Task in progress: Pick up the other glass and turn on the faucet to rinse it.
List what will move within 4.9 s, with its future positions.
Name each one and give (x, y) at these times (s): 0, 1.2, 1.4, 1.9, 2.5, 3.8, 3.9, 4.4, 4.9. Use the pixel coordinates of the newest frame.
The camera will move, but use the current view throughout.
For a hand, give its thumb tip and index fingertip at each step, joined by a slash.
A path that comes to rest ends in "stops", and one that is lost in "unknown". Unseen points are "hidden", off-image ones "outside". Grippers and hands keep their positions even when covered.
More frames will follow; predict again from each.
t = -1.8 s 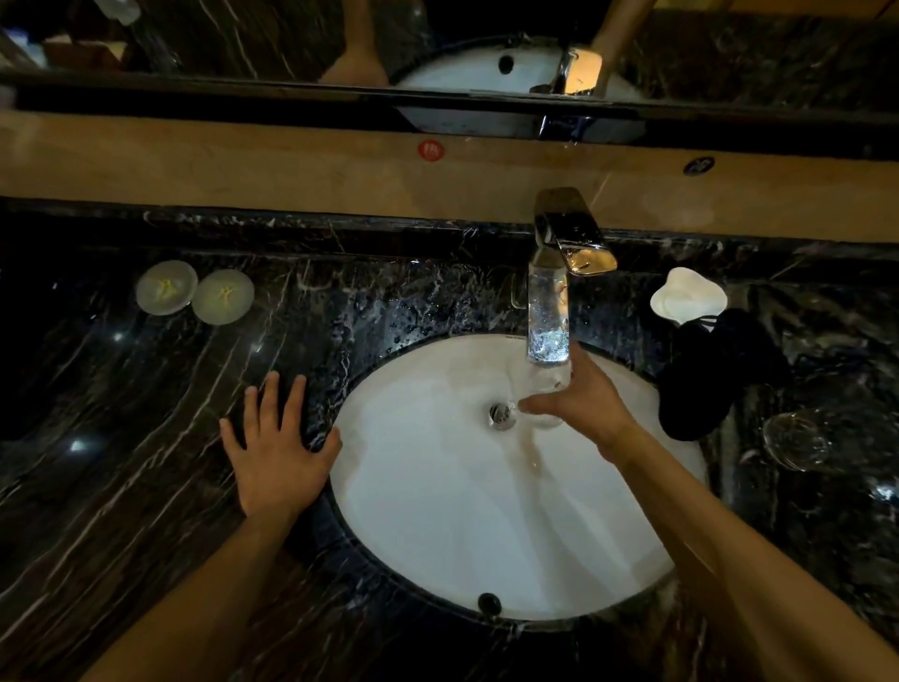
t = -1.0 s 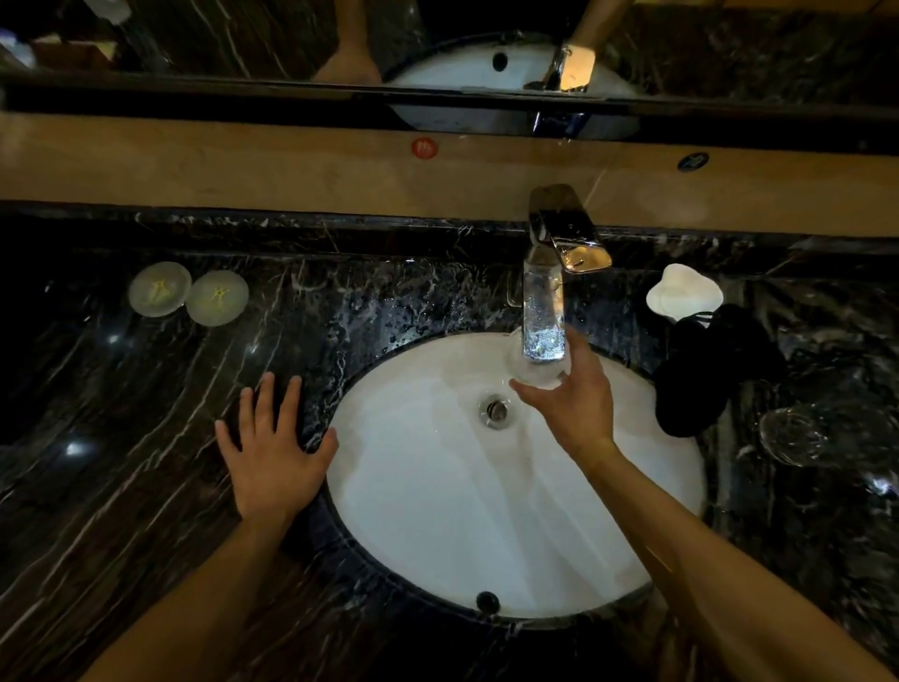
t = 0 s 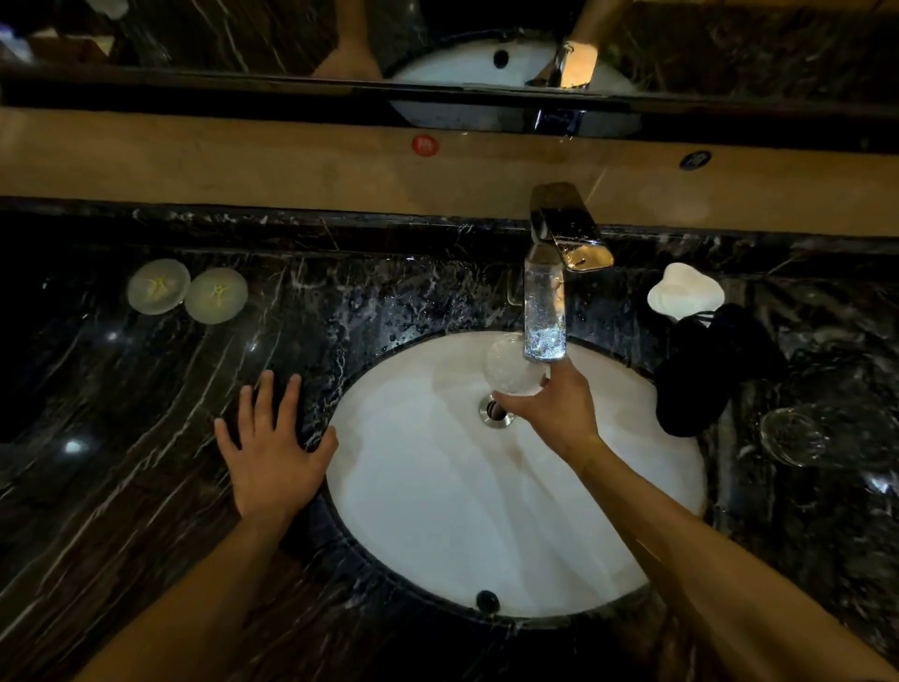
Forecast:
clear drinking glass: (514, 367) (520, 361) (538, 366) (522, 397) (523, 386) (541, 371) (534, 396) (532, 365) (508, 428)
right hand: (493, 395)/(522, 344) (500, 379)/(527, 334) (512, 385)/(549, 331) (515, 384)/(521, 359) (531, 351)/(502, 379) (510, 379)/(551, 337) (515, 400)/(535, 365) (501, 382)/(548, 327) (508, 393)/(479, 420)

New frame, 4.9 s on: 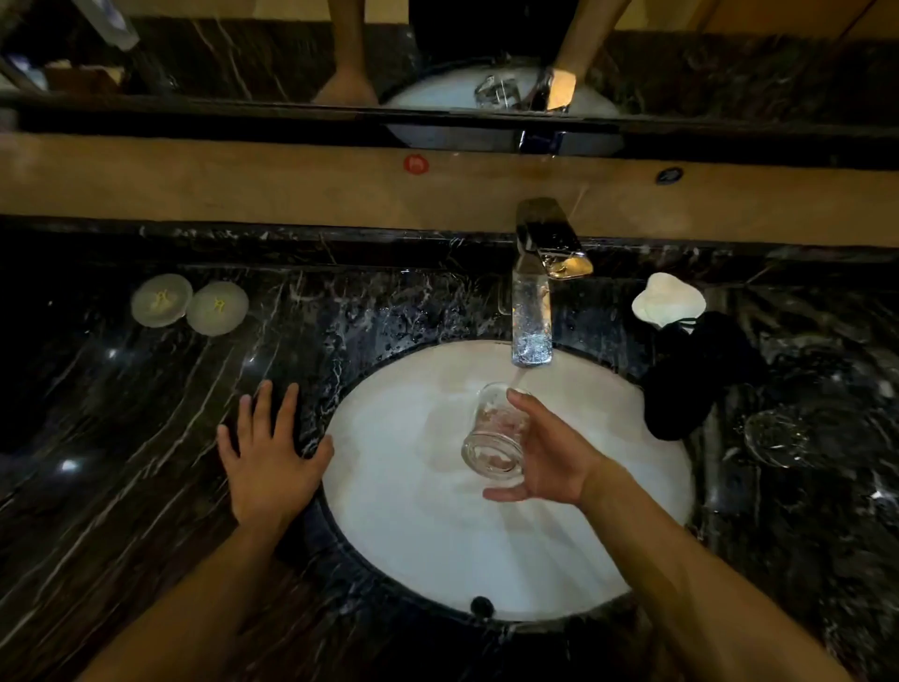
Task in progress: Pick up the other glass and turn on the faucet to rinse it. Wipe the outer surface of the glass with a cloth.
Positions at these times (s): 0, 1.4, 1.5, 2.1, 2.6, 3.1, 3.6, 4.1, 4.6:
clear drinking glass: (499, 432) (671, 524) (680, 532) (864, 569) outside outside outside outside outside
black cloth: (697, 370) (697, 370) (697, 370) (697, 370) (697, 370) (709, 363) (701, 353) (763, 415) (843, 547)
left hand: (328, 435)/(288, 388) (553, 320)/(589, 257) (560, 330)/(583, 259) (685, 574)/(688, 506) (721, 596)/(698, 545) (720, 409)/(719, 365) (718, 380)/(702, 358) (804, 382)/(813, 389) outside
right hand: (497, 397)/(472, 425) (628, 540)/(680, 480) (639, 547)/(694, 489) (807, 593)/(862, 530) outside outside outside outside outside

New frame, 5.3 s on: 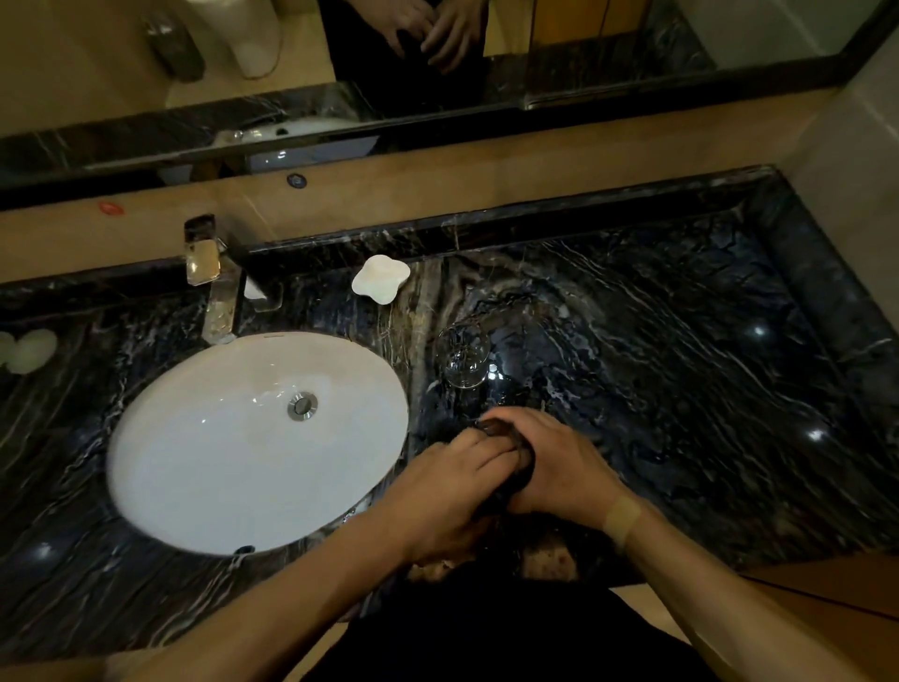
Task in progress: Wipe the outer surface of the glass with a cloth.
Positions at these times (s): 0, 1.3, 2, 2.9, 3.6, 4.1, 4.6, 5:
clear drinking glass: (506, 453) (523, 440) (519, 405) (521, 407) (528, 444) (500, 393) (519, 435) (497, 409)
black cloth: (508, 471) (518, 465) (517, 423) (517, 414) (514, 477) (492, 397) (513, 466) (487, 414)
left hand: (500, 512)/(523, 455) (501, 468)/(536, 449) (533, 445)/(541, 383) (540, 446)/(537, 385) (500, 488)/(544, 450) (526, 430)/(520, 386) (491, 470)/(540, 435) (515, 446)/(509, 399)
right hand: (497, 501)/(478, 416) (503, 389)/(496, 427) (535, 351)/(507, 376) (538, 367)/(515, 370) (501, 396)/(481, 437) (532, 356)/(507, 361) (506, 380)/(513, 427) (517, 368)/(489, 372)

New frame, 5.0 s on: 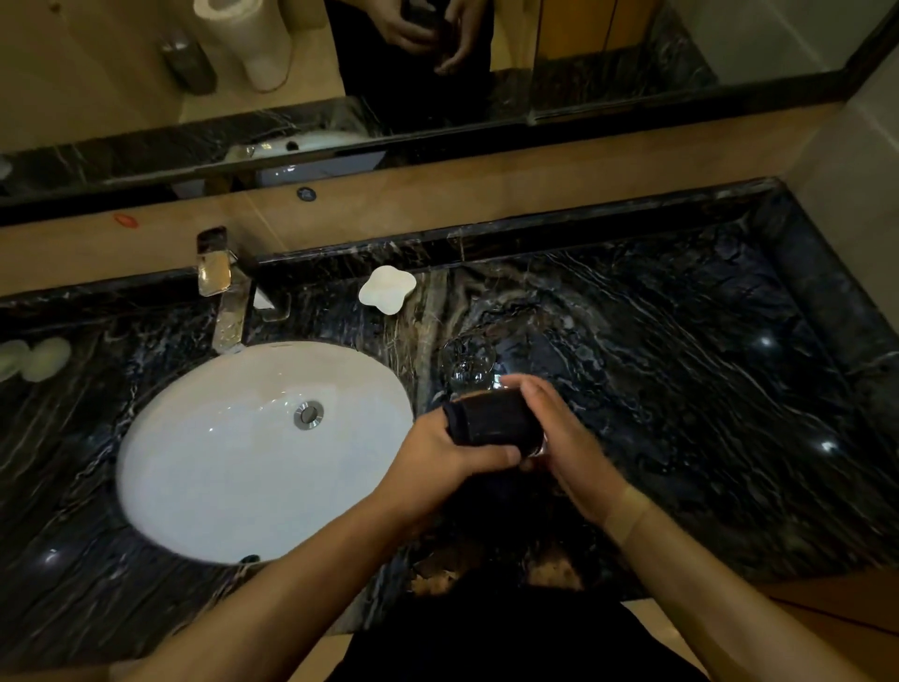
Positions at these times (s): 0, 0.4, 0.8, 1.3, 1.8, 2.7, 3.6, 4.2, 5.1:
clear drinking glass: (501, 420) (514, 440) (530, 459) (499, 418) (521, 450) (528, 438) (516, 441) (540, 474) (533, 376)
black cloth: (492, 425) (509, 447) (512, 494) (490, 422) (502, 476) (501, 468) (488, 448) (506, 514) (503, 413)
left hand: (520, 458)/(514, 411) (540, 484)/(529, 413) (496, 495)/(552, 458) (526, 459)/(519, 413) (488, 486)/(536, 452) (489, 469)/(532, 434) (497, 474)/(510, 419) (465, 501)/(550, 480) (561, 442)/(521, 372)
right hand: (522, 379)/(494, 383) (528, 387)/(511, 398) (504, 415)/(495, 433) (523, 381)/(506, 374) (496, 390)/(482, 420) (507, 386)/(482, 406) (498, 484)/(483, 400) (545, 542)/(481, 473) (514, 369)/(531, 352)

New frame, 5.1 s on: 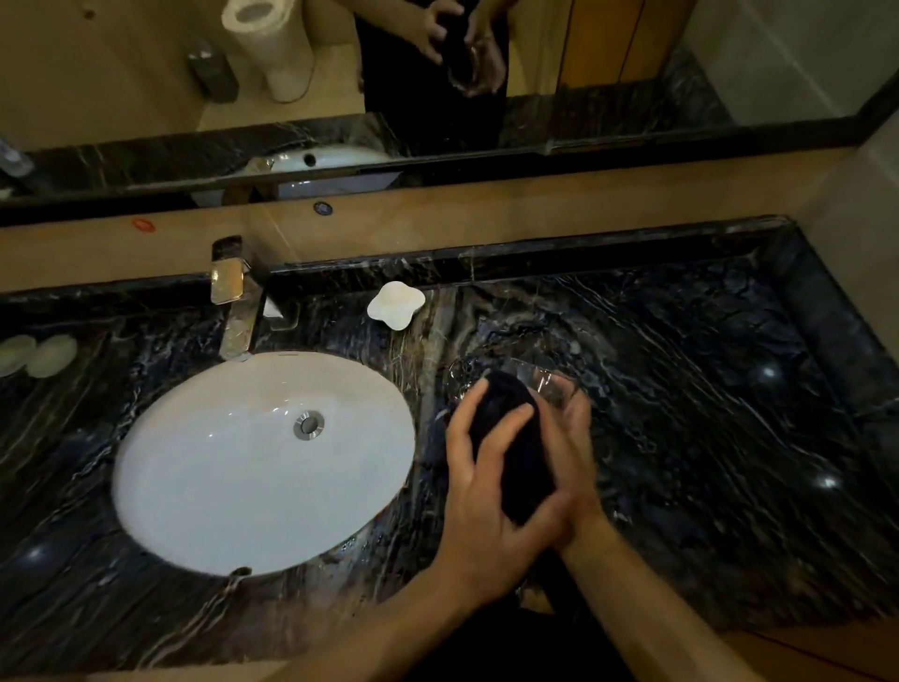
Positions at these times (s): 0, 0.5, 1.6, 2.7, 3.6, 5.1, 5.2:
clear drinking glass: (541, 404) (527, 427) (521, 457) (525, 447) (516, 439) (515, 420) (505, 418)
black cloth: (511, 443) (479, 428) (478, 418) (480, 395) (476, 391) (466, 401) (462, 389)
left hand: (568, 477)/(531, 402) (478, 408)/(484, 373) (472, 401)/(485, 370) (494, 406)/(501, 364) (476, 391)/(486, 359) (457, 383)/(464, 346) (458, 368)/(470, 338)
right hand: (522, 396)/(539, 379) (532, 385)/(514, 375) (505, 404)/(520, 405) (503, 403)/(496, 395) (507, 387)/(481, 394) (539, 372)/(473, 394) (528, 374)/(472, 391)

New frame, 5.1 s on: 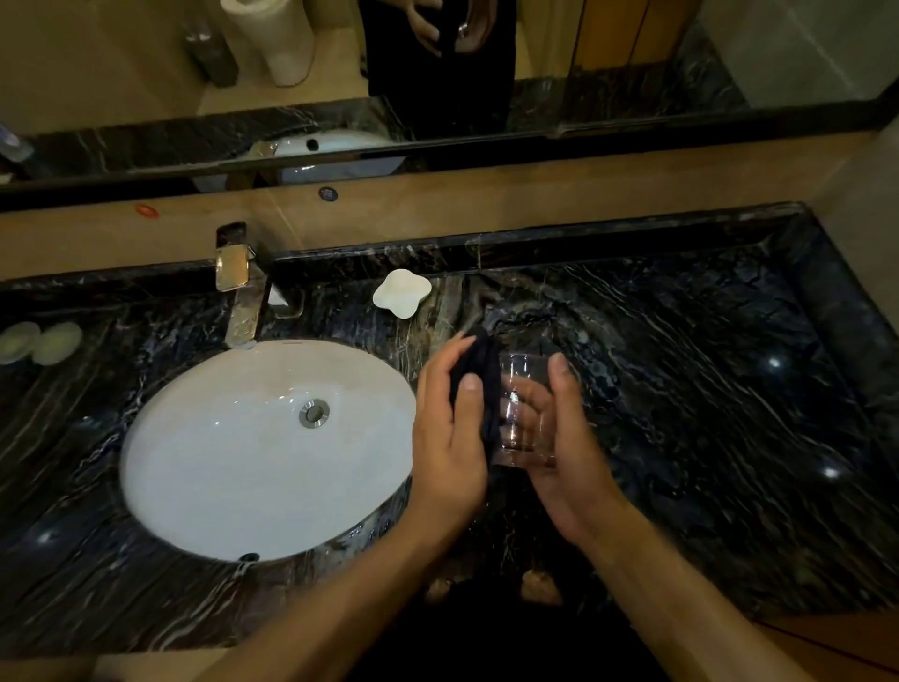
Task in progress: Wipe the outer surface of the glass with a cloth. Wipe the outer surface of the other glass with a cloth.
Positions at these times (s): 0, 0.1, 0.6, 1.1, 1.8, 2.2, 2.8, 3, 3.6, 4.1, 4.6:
clear drinking glass: (527, 409) (517, 406) (529, 395) (529, 433) (589, 398) (656, 378) stops
clear drinking glass: hidden hidden (481, 373) (481, 373) (481, 373) (481, 373) (481, 373) (481, 373) (481, 373) (486, 372) (530, 399)
black cloth: (478, 389) (473, 377) (494, 466) (464, 454) (465, 517) (489, 508) (491, 505) (488, 503) (488, 500) (488, 497) (454, 481)
left hand: (469, 371)/(476, 333) (469, 356)/(481, 325) (478, 402)/(534, 397) (474, 408)/(507, 402) (471, 471)/(488, 474) (499, 514)/(513, 479) (502, 512)/(515, 479) (500, 509)/(513, 475) (495, 504)/(505, 469) (496, 499)/(504, 466) (437, 451)/(454, 426)
right hand: (552, 360)/(483, 382) (541, 362)/(483, 379) (495, 428)/(533, 342) (493, 471)/(524, 367) (552, 419)/(596, 358) (616, 387)/(667, 353) (621, 395)/(675, 362) (619, 397)/(695, 353) (468, 422)/(508, 351) (465, 397)/(488, 347) (508, 433)/(532, 363)

